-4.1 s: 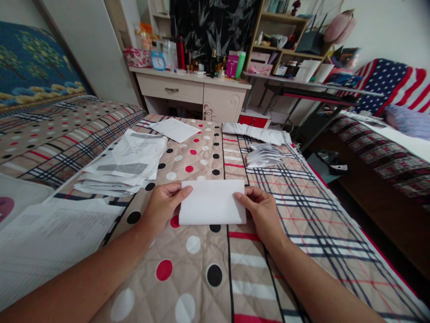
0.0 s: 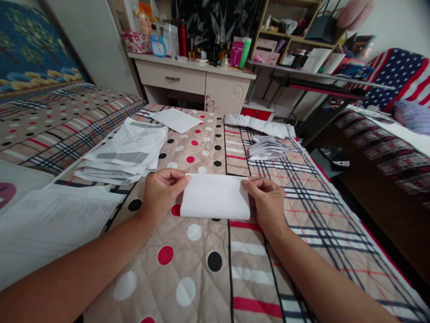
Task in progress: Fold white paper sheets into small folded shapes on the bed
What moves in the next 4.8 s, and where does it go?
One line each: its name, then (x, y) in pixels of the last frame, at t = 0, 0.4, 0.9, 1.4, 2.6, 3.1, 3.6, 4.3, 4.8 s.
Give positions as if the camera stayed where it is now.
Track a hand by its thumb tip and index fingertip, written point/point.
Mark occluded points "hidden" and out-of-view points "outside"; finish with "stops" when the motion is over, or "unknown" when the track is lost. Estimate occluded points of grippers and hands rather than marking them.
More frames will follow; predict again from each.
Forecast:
white paper sheet: (216, 196) (215, 197) (216, 197) (222, 197) (220, 198) (208, 198) (214, 200) (205, 197) (212, 200)
left hand: (190, 177)/(186, 178) (192, 180)/(187, 176) (192, 182)/(195, 182) (213, 189)/(205, 189) (205, 191)/(208, 179) (200, 196)/(198, 188) (201, 197)/(198, 186) (250, 244)/(243, 197) (222, 231)/(219, 189)
right hand: (243, 181)/(249, 187) (238, 183)/(243, 188) (237, 185)/(239, 189) (237, 185)/(240, 190) (163, 184)/(174, 169) (196, 220)/(206, 188) (207, 264)/(216, 205) (216, 215)/(216, 189) (216, 211)/(219, 186)

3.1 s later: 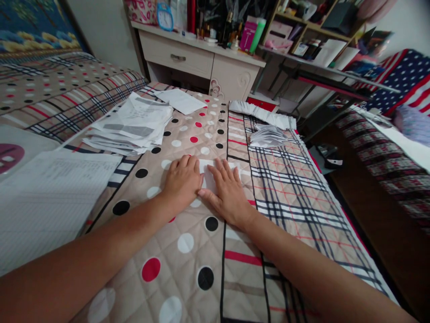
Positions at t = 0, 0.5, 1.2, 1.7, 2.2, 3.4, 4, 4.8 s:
white paper sheet: (210, 175) (215, 176) (206, 173) (213, 177) (210, 173) (216, 164) (214, 171) (213, 171)
left hand: (202, 173)/(200, 166) (203, 174)/(200, 164) (244, 212)/(242, 174) (220, 203)/(219, 168) (190, 144)/(196, 146) (221, 192)/(225, 172) (209, 170)/(205, 152) (204, 164)/(201, 149)
right hand: (198, 190)/(208, 166) (205, 225)/(216, 181) (215, 191)/(217, 168) (215, 187)/(219, 166) (216, 187)/(216, 171) (216, 181)/(222, 155) (216, 164)/(224, 145) (221, 166)/(224, 151)

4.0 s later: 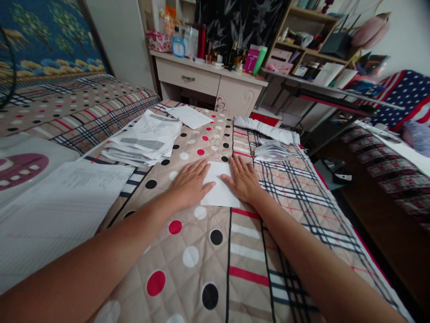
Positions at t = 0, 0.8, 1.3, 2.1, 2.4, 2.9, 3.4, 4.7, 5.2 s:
white paper sheet: (219, 184) (218, 183) (217, 183) (213, 183) (212, 183) (211, 182) (210, 182) (218, 191) (218, 190)
left hand: (214, 182)/(210, 165) (209, 176)/(207, 162) (196, 171)/(206, 162) (197, 170)/(206, 162) (197, 170)/(206, 163) (197, 169)/(207, 165) (197, 167)/(207, 164) (211, 206)/(212, 206) (204, 186)/(199, 194)
right hand: (221, 176)/(229, 159) (226, 179)/(229, 164) (243, 209)/(228, 186) (234, 202)/(224, 188) (233, 200)/(221, 191) (234, 201)/(218, 192) (229, 205)/(216, 197) (233, 202)/(229, 204) (231, 188)/(235, 180)

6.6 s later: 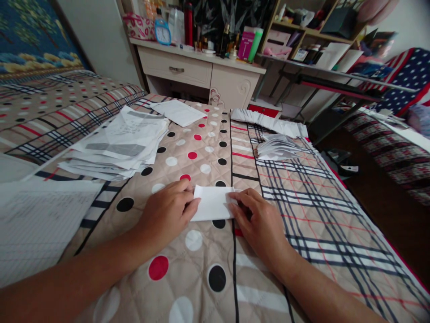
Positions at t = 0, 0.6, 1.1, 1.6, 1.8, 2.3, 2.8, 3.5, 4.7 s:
white paper sheet: (214, 203) (212, 203) (215, 202) (215, 203) (217, 201) (228, 168) (232, 176) (232, 179) (228, 189)
left hand: (197, 198)/(192, 208) (197, 199)/(184, 212) (196, 198)/(199, 187) (197, 203)/(195, 190) (204, 194)/(197, 190) (215, 167)/(204, 169) (219, 172)/(206, 173) (221, 174)/(207, 174) (223, 181)/(225, 182)
right hand: (232, 204)/(228, 197) (231, 204)/(227, 197) (229, 197)/(235, 190) (227, 197)/(237, 194) (232, 188)/(242, 188) (251, 170)/(246, 168) (257, 168)/(257, 169) (256, 169)/(261, 174) (241, 182)/(238, 180)

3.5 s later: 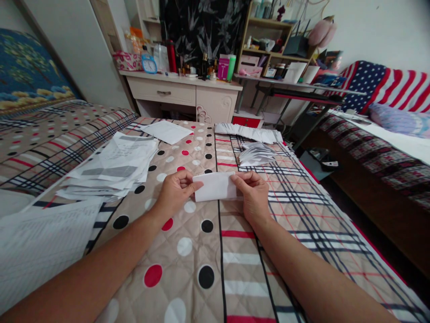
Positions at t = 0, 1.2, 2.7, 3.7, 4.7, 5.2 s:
white paper sheet: (215, 187) (215, 196) (216, 196) (215, 196) (210, 197) (207, 200)
left hand: (205, 183)/(194, 185) (210, 190)/(212, 190) (216, 202)/(213, 192) (219, 201)/(213, 191) (196, 206)/(210, 199) (195, 215)/(212, 200)
right hand: (233, 176)/(238, 180) (226, 189)/(223, 187) (231, 206)/(231, 207) (226, 206)/(235, 212) (227, 211)/(234, 207) (219, 208)/(210, 199)

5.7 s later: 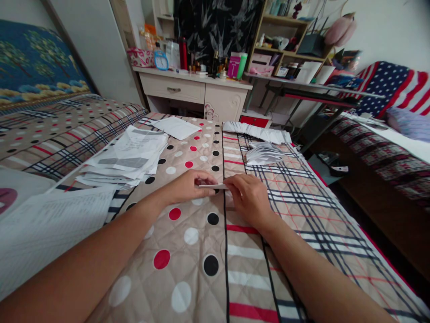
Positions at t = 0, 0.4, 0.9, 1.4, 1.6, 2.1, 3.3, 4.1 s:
white paper sheet: (212, 187) (217, 206) (217, 211) (227, 202) (220, 207) (210, 201) (215, 203) (207, 191)
left hand: (215, 193)/(218, 186) (220, 186)/(217, 190) (208, 192)/(211, 196) (202, 173)/(201, 180) (220, 183)/(215, 191) (210, 179)/(207, 187) (205, 185)/(208, 189) (207, 171)/(204, 177)
right hand: (230, 184)/(223, 186) (225, 187)/(224, 190) (225, 194)/(227, 197) (233, 189)/(236, 190) (226, 190)/(230, 193) (231, 193)/(235, 199) (228, 192)/(232, 199) (225, 185)/(229, 196)

